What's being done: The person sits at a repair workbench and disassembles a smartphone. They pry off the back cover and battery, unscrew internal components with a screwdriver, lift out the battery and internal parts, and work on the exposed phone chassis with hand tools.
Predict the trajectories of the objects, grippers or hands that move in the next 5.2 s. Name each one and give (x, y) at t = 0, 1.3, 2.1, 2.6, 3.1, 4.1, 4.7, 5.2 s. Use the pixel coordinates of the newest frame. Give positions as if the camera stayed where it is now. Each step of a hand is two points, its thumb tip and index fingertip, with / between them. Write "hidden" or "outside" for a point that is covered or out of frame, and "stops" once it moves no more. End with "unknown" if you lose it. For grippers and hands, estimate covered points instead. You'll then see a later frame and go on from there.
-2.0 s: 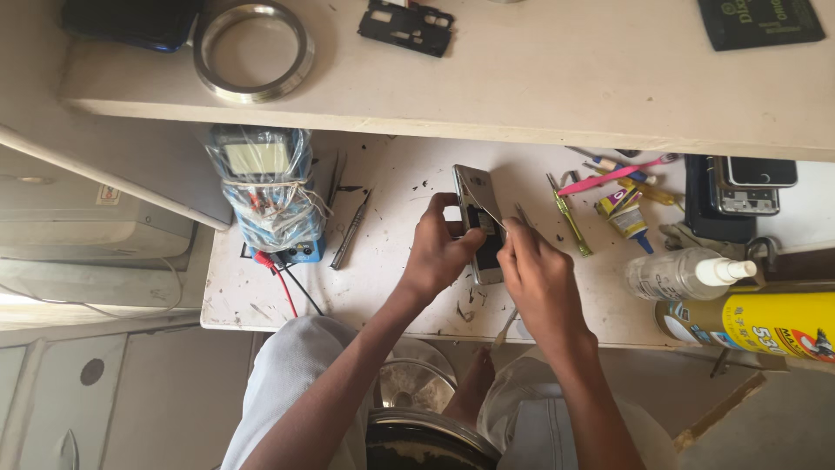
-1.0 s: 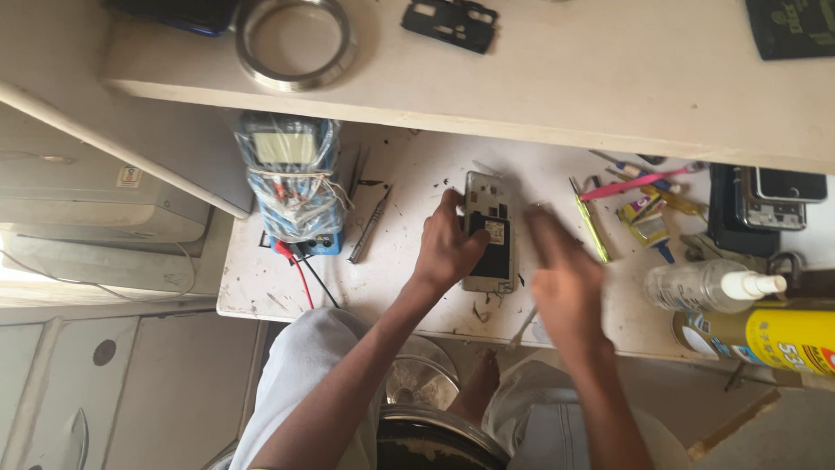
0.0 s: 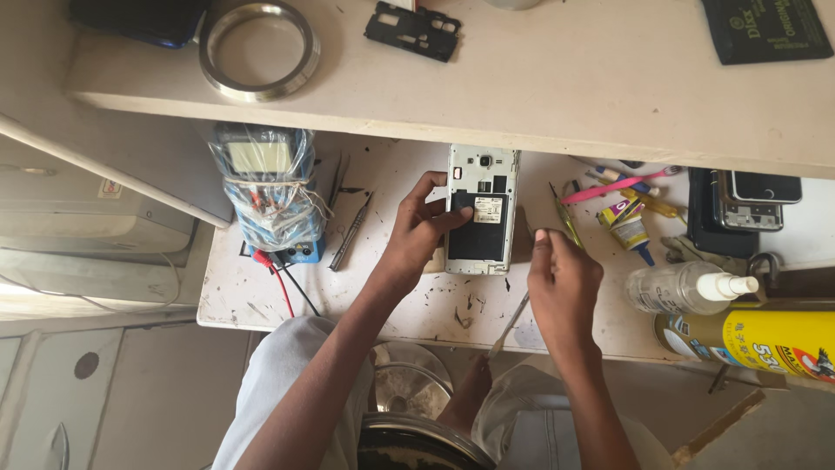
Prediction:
smartphone body: (480, 209) (466, 207) (460, 212) (457, 218) (457, 218) (449, 212) (404, 339) (422, 299)
yellow-green screwdriver: (568, 222) (568, 222) (549, 219) (505, 239) (508, 241) (555, 221) stops
silver precision knife: (350, 232) (350, 232) (350, 232) (350, 232) (350, 232) (350, 232) (341, 258) (540, 276)
left hand: (467, 213)/(462, 190) (461, 188)/(459, 168) (450, 194)/(451, 181) (461, 193)/(448, 185) (464, 192)/(447, 186) (453, 186)/(437, 169) (393, 300)/(389, 280) (413, 278)/(400, 265)
right hand: (539, 237)/(539, 242) (587, 230)/(597, 218) (543, 225)/(544, 213) (510, 247)/(508, 234) (510, 247)/(507, 234) (540, 257)/(550, 254) (373, 268)/(361, 241) (539, 266)/(566, 242)

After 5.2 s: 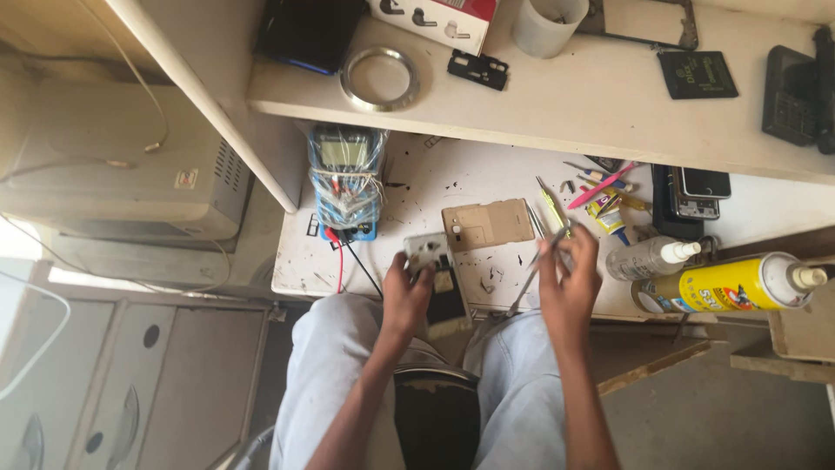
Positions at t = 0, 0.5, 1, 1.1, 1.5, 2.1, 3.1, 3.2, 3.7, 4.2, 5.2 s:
smartphone body: (438, 283) (414, 286) (431, 270) (444, 255) (459, 250) stops
gold phone back cover: (488, 225) (480, 226) (491, 166) stops
silver precision knife: (551, 245) (535, 227) (540, 189) (541, 186) (523, 259) (491, 215) stops
left hand: (431, 264)/(417, 255) (407, 272)/(387, 253) (421, 260)/(401, 236) (436, 249)/(412, 217) (446, 267)/(436, 226) (461, 274)/(440, 233) stops
right hand: (542, 247)/(563, 228) (503, 246)/(493, 229) (498, 199)/(483, 164) (512, 183)/(514, 150) (532, 248)/(529, 243) (496, 207)/(496, 204) (495, 201)/(495, 202) stops

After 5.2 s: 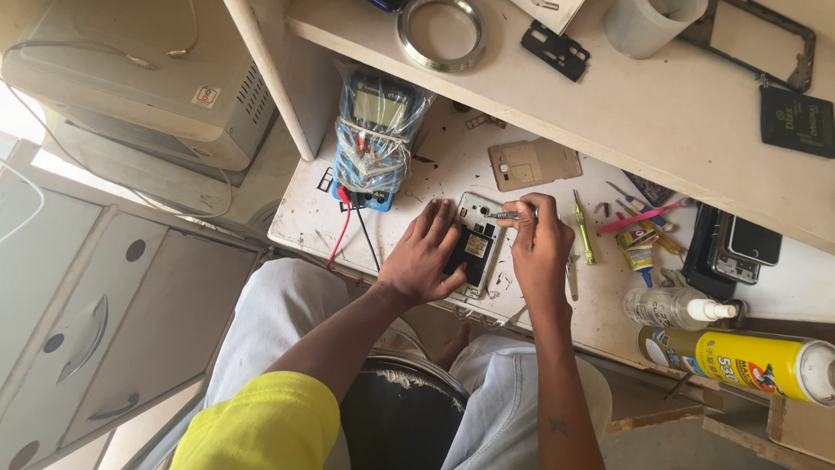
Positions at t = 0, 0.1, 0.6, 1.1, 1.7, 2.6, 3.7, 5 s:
silver precision knife: (509, 215) (509, 216) (497, 203) (492, 207) (496, 202) (489, 208) (486, 207) hidden
right hand: (521, 202)/(520, 204) (518, 201)/(519, 202) (502, 188)/(507, 183) (488, 193)/(499, 187) (488, 188)/(497, 181) (490, 200)/(496, 193) (485, 190)/(490, 178) (471, 186)/(479, 179)

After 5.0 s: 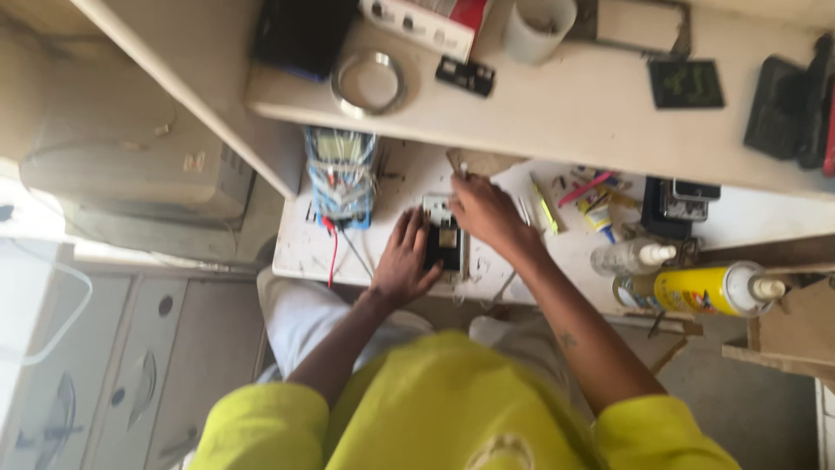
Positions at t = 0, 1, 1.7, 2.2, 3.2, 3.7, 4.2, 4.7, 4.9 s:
right hand: (440, 189)/(445, 181) (444, 183)/(448, 184) (447, 181)/(446, 178) (446, 182)/(449, 174) (454, 192)/(446, 177) (448, 190)/(460, 192) (453, 189)/(455, 191) (448, 186)/(443, 183) (440, 186)/(446, 180)

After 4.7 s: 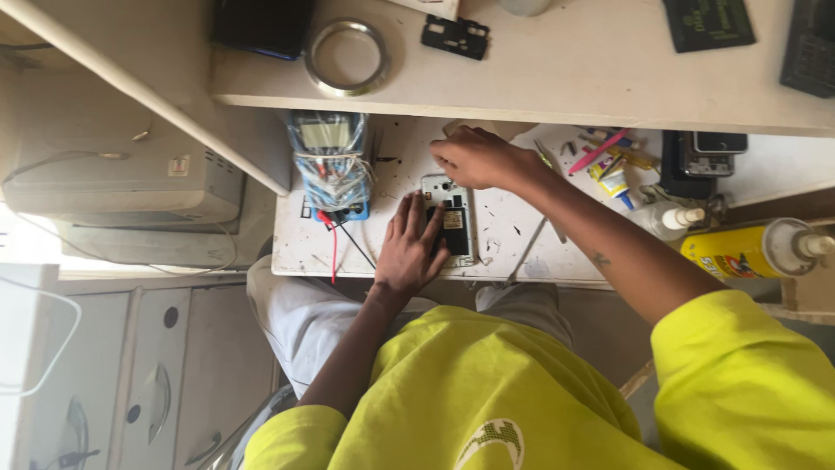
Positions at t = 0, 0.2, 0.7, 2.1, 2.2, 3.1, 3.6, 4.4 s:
silver precision knife: (453, 184) (452, 182) (455, 180) (455, 180) (455, 180) (450, 183) (439, 184) (472, 231)
left hand: (448, 245)/(442, 199) (448, 243)/(443, 196) (446, 241)/(426, 202) (451, 230)/(425, 190) (450, 230)/(425, 192) (429, 221)/(419, 187) (429, 216)/(423, 189) (452, 209)/(424, 174)
right hand: (449, 165)/(443, 162) (440, 166)/(446, 159) (450, 169)/(443, 158) (453, 165)/(462, 173) (451, 165)/(460, 173) (450, 167)/(460, 167) (458, 185)/(450, 183) (474, 253)/(482, 247)

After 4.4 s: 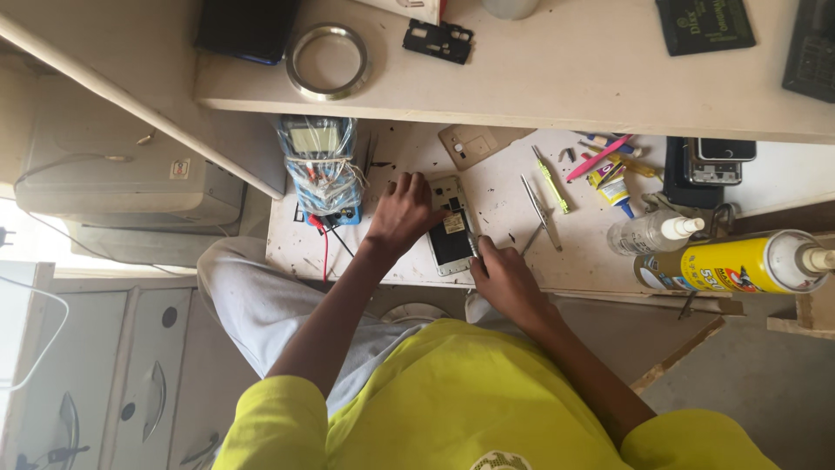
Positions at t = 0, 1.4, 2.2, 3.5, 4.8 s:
silver precision knife: (471, 238) (471, 233) (473, 233) (473, 229) (490, 226)
left hand: (451, 215)/(423, 180) (442, 229)/(425, 178) (443, 218)/(425, 183) (432, 208)/(436, 179) (417, 227)/(430, 176)
right hand: (472, 260)/(481, 254) (473, 247)/(482, 247) (478, 241)/(482, 242) (470, 243)/(482, 245) (492, 240)/(500, 238)

